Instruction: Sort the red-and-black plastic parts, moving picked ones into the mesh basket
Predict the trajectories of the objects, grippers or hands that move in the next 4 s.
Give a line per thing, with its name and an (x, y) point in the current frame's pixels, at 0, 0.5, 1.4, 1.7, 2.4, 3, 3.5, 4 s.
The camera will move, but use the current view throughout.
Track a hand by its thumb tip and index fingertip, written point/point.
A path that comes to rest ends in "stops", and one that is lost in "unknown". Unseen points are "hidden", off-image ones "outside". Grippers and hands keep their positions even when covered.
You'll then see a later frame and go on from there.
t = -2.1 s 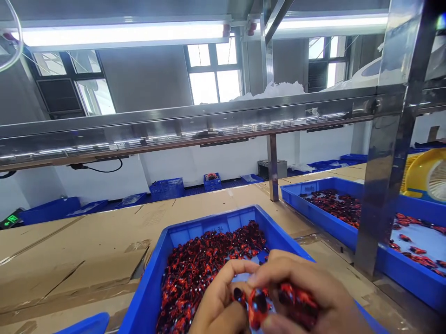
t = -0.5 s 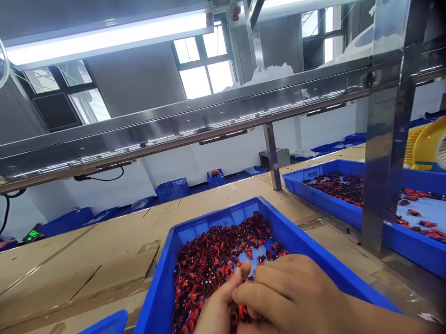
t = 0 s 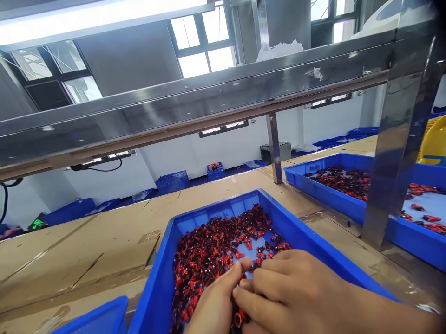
handful of red-and-black plastic parts: (240, 315) (252, 323) outside outside hidden hidden hidden hidden
left hand: (243, 262)/(253, 259) (250, 269)/(266, 268) (241, 276)/(281, 296) (228, 272)/(230, 315) outside (322, 328)/(285, 329) outside/(278, 307) (291, 295)/(287, 323)
right hand: (246, 318)/(247, 307) (251, 325)/(259, 318) (250, 328)/outside outside outside unknown

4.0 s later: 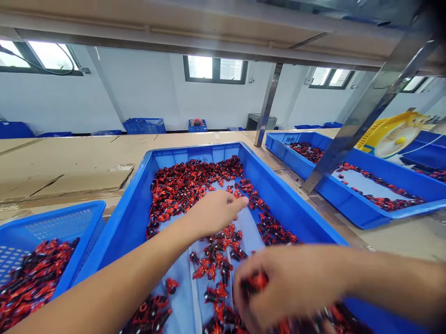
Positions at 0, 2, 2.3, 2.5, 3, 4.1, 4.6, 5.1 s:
handful of red-and-black plastic parts: hidden (232, 164) (232, 173) (230, 173) (228, 167) (228, 169) (213, 165) (194, 161)

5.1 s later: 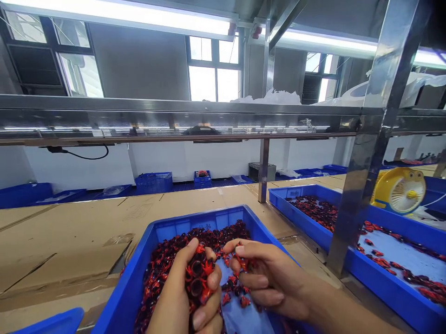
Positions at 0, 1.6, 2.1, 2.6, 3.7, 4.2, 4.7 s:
handful of red-and-black plastic parts: (199, 278) hidden hidden (202, 264) (207, 276) (210, 282) (209, 283)

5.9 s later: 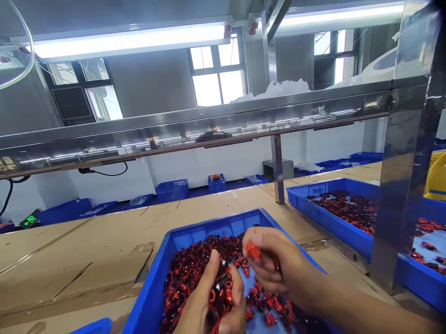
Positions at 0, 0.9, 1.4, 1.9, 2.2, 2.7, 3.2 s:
handful of red-and-black plastic parts: (220, 299) (231, 302) (228, 303) (228, 308) (222, 307) (217, 298) (215, 300)
small bunch of red-and-black plastic parts: (255, 253) (255, 268) (256, 276) (259, 283) (260, 278) (258, 274) (264, 275)
left hand: (220, 250)/(233, 297) (218, 251)/(244, 314) (217, 252)/(241, 295) (216, 256)/(233, 277) (204, 250)/(239, 282) (204, 247)/(238, 277) (201, 246)/(237, 291)
right hand: (247, 247)/(244, 261) (236, 282)/(237, 271) (229, 288)/(228, 280) (234, 304)/(231, 286) (234, 297)/(235, 279) (227, 286)/(222, 272) (236, 243)/(241, 271)

